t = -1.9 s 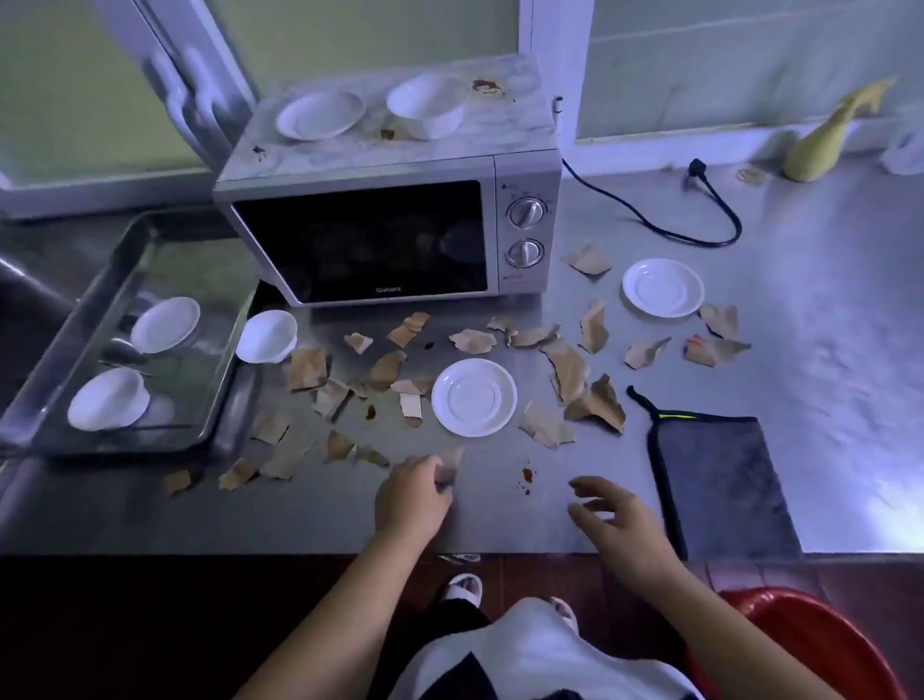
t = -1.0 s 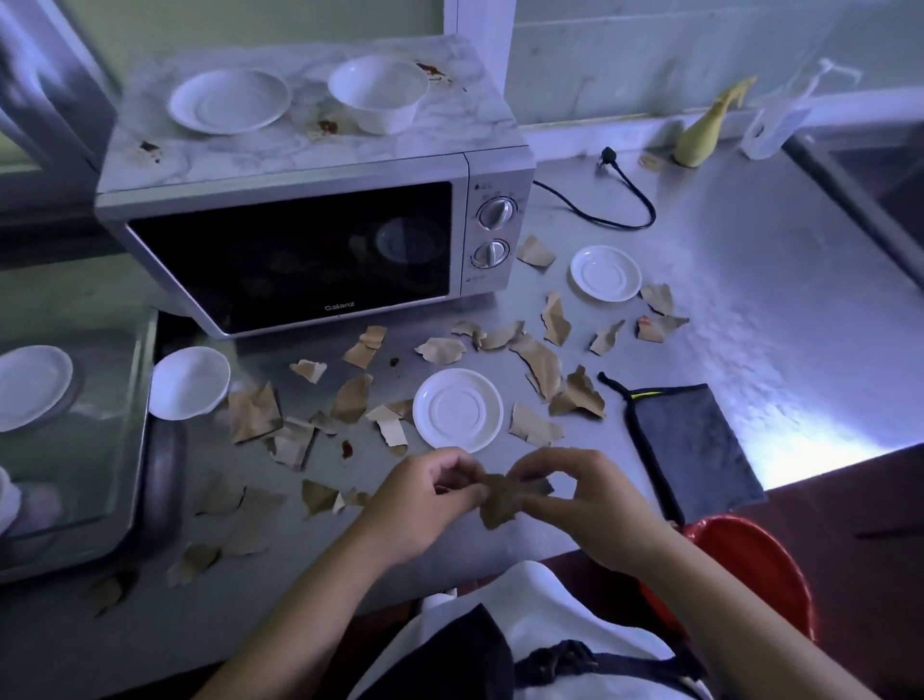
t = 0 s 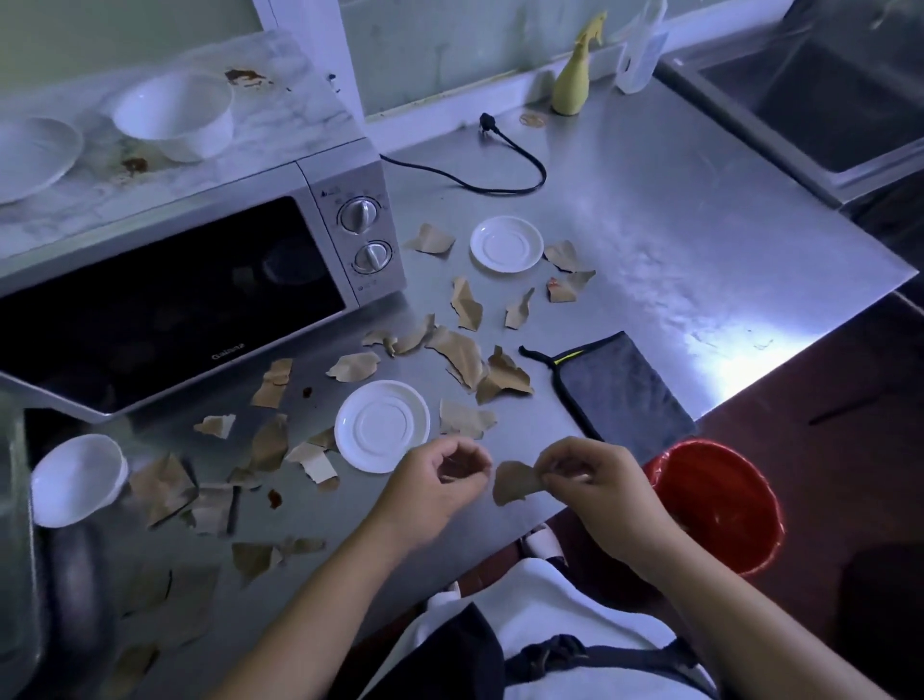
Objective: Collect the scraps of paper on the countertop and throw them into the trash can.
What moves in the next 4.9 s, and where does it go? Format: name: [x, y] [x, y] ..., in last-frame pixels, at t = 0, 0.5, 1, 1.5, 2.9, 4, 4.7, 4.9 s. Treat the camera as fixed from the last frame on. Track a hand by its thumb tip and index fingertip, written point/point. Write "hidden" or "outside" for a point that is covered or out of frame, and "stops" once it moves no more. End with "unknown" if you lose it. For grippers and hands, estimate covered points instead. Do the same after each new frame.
bunch of brown paper scraps: [515, 482] [638, 403] [674, 381] [629, 405] [657, 390] [659, 373] [561, 420] [524, 463]
dark crumpled paper scrap: [504, 375] [514, 372] [549, 361] [597, 376] hidden hidden hidden hidden
pale jagged paper scrap: [466, 419] hidden hidden hidden [475, 417] [525, 375] hidden hidden
left hand: [488, 479]/[491, 466] [509, 386]/[509, 370] [552, 361]/[555, 358] [602, 394]/[605, 375] [475, 417]/[455, 397] [523, 378]/[518, 365] [550, 415]/[540, 407] [518, 457]/[504, 452]
right hand: [547, 480]/[536, 479] [658, 402]/[656, 391] [688, 383]/[697, 379] [641, 386]/[645, 378] [672, 391]/[678, 379] [674, 379]/[674, 364] [567, 409]/[557, 409] [528, 443]/[515, 445]

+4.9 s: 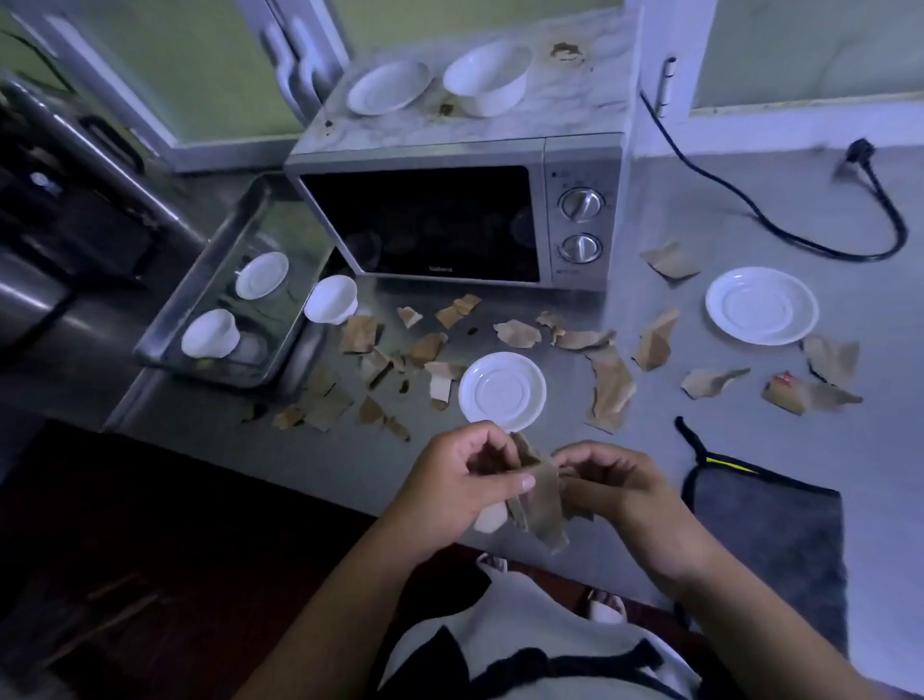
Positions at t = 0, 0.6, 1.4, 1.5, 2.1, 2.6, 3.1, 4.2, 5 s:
bunch of brown paper scraps: [534, 495] [373, 442] [361, 424] [361, 428] [377, 435] [399, 457] [477, 454] [385, 434] [350, 435]
flat oblong paper scrap: [328, 408] [328, 408] [330, 404] [328, 404] [323, 385] hidden hidden hidden hidden
left hand: [533, 485]/[519, 469] [372, 427]/[365, 407] [321, 419]/[324, 399] [318, 417]/[324, 401] [317, 390]/[308, 375] [387, 451]/[380, 447] [475, 450]/[479, 411] [307, 437]/[310, 434] [295, 423]/[293, 419]
right hand: [557, 485]/[542, 476] [402, 433]/[383, 422] [382, 427]/[359, 413] [382, 431]/[359, 414] [396, 446]/[382, 430] [414, 468]/[396, 455] [492, 461]/[496, 451] [410, 432]/[397, 426] [371, 445]/[358, 428]

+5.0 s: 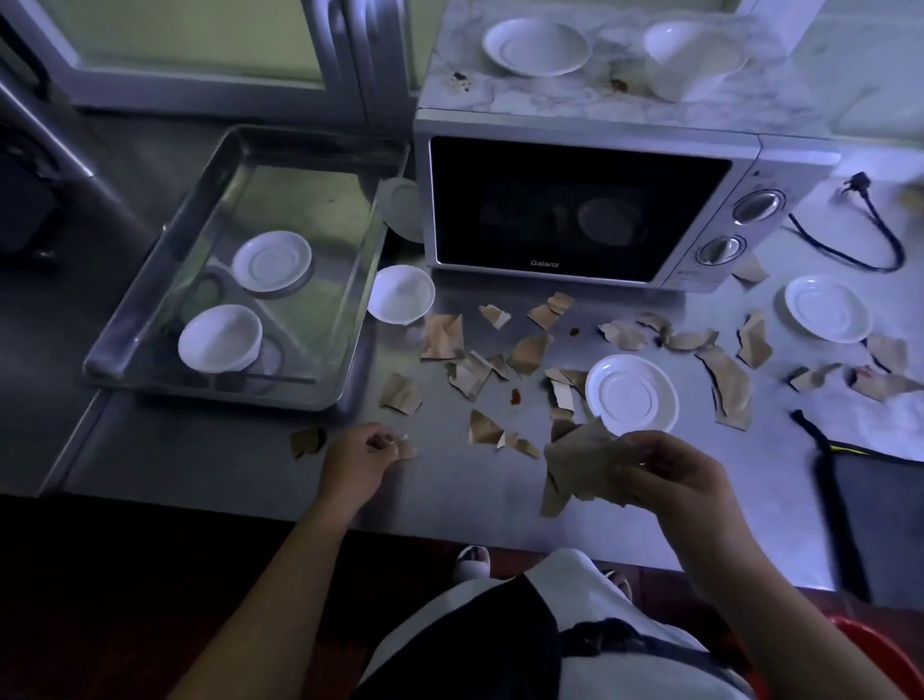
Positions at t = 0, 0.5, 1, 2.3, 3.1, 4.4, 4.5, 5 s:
bunch of brown paper scraps: [585, 465] [569, 473] [548, 475] [485, 459] [519, 453] [670, 456] [685, 462] [734, 464]
small dark paper scrap: [306, 442] [306, 442] [306, 442] [325, 448] [343, 450] hidden hidden hidden
left hand: [395, 452]/[400, 447] [554, 471]/[562, 467] [549, 468]/[549, 426] [346, 447]/[344, 439] [343, 457]/[348, 445] [662, 465]/[657, 422] [684, 473]/[673, 418] [743, 466]/[720, 438]
right hand: [617, 475]/[609, 456] [586, 477]/[579, 455] [572, 480]/[561, 459] [505, 465]/[500, 447] [529, 457]/[528, 439] [687, 450]/[659, 441] [704, 456]/[675, 451] [763, 393]/[767, 391]

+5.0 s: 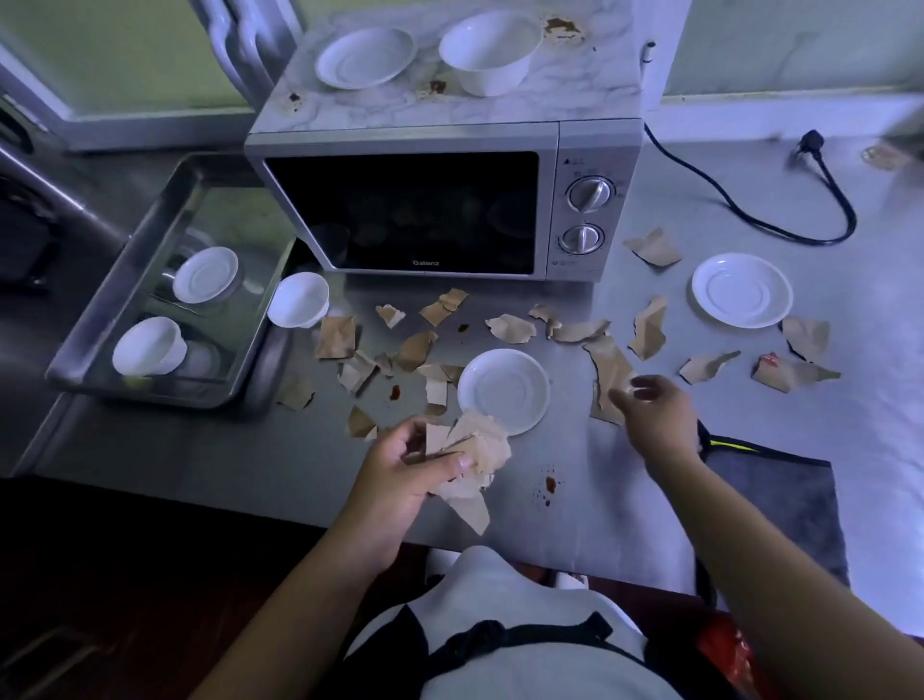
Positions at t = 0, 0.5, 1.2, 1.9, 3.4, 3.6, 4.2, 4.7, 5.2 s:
bunch of brown paper scraps: [466, 460] [474, 480] [533, 457] [506, 469] [375, 423] [375, 433] [369, 445] [366, 439] [309, 443]
long brown paper scrap: [608, 371] [606, 373] [552, 421] [511, 455] hidden hidden hidden hidden hidden
squarish brown paper scrap: [296, 391] [296, 391] [296, 391] [296, 391] [302, 388] [301, 398] [296, 409] [271, 407] [309, 431]
left hand: [472, 463]/[461, 436] [485, 487]/[466, 457] [543, 449]/[545, 413] [517, 468]/[508, 434] [292, 382]/[308, 375] [292, 383]/[300, 386] [283, 403]/[287, 398] [267, 396]/[259, 388] [277, 431]/[267, 412]
right hand: [609, 387]/[626, 385] [627, 372]/[627, 376] [580, 436]/[587, 440] [534, 469]/[550, 447] [399, 435]/[384, 411] [396, 450]/[378, 424] [386, 465]/[369, 441] [380, 456]/[366, 435] [340, 453]/[338, 430]

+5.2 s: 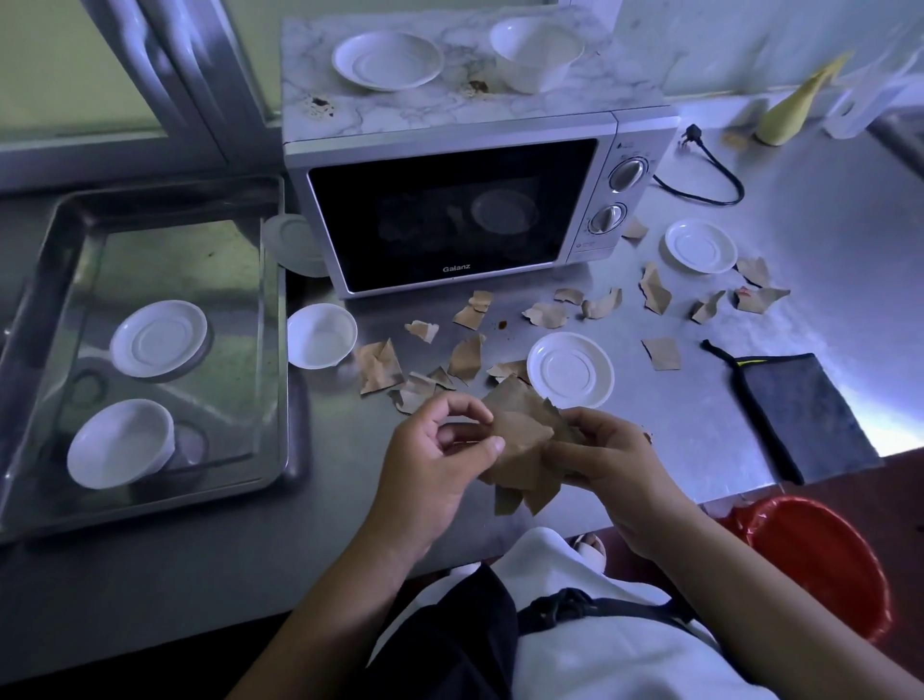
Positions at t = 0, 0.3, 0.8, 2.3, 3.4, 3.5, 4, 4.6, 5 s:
bunch of brown paper scraps: [528, 447] [520, 457] [537, 481] [539, 438] [623, 453] [627, 446] [605, 413] [569, 433] [607, 395]
creased pale paper scrap: [413, 393] [413, 393] [413, 393] [474, 407] hidden hidden hidden hidden hidden
folded triangular paper scrap: hidden hidden hidden hidden [450, 449] [451, 440] [579, 420] hidden hidden
left hand: [502, 444]/[492, 425] [507, 448]/[490, 428] [535, 475]/[534, 443] [487, 427]/[476, 414] [438, 445]/[440, 439] [436, 441]/[441, 439] [593, 427]/[592, 426] [560, 441]/[544, 444] [496, 488]/[489, 477]
right hand: [544, 452]/[533, 430] [534, 462]/[524, 436] [567, 490]/[547, 468] [560, 438]/[549, 439] [647, 448]/[626, 434] [650, 441]/[631, 428] [619, 407]/[605, 400] [583, 428]/[575, 418] [624, 401]/[618, 395]

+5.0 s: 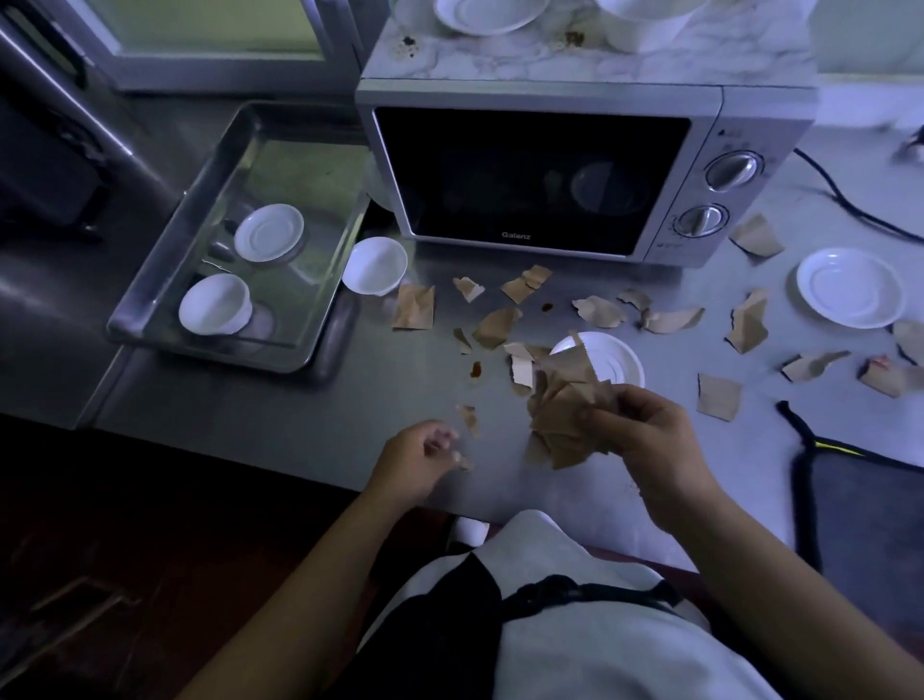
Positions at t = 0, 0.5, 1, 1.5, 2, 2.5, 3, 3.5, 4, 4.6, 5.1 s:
bunch of brown paper scraps: [569, 406] [603, 414] [577, 424] [568, 455] [558, 466] [542, 464] [542, 471] [568, 453] [579, 406] [586, 394] [533, 383]
narrow little paper scrap: [469, 419] [469, 419] [469, 419] [469, 419] [469, 419] [469, 419] [475, 426] [527, 436] hidden hidden hidden
left hand: [453, 452]/[452, 440] [468, 461]/[470, 453] [468, 462]/[467, 453] [461, 464]/[470, 452] [461, 460]/[472, 466] [452, 448]/[452, 453] [466, 413]/[462, 418] [505, 427]/[510, 417] [565, 409]/[566, 405] [538, 371]/[530, 363] [418, 308]/[410, 310]
right hand: [583, 419]/[581, 410] [619, 429]/[616, 411] [590, 442]/[590, 424] [576, 474]/[580, 456] [562, 484]/[569, 466] [549, 482]/[553, 466] [547, 489]/[555, 471] [578, 465]/[580, 449] [594, 424]/[583, 411] [594, 404]/[592, 399] [527, 395]/[548, 385]

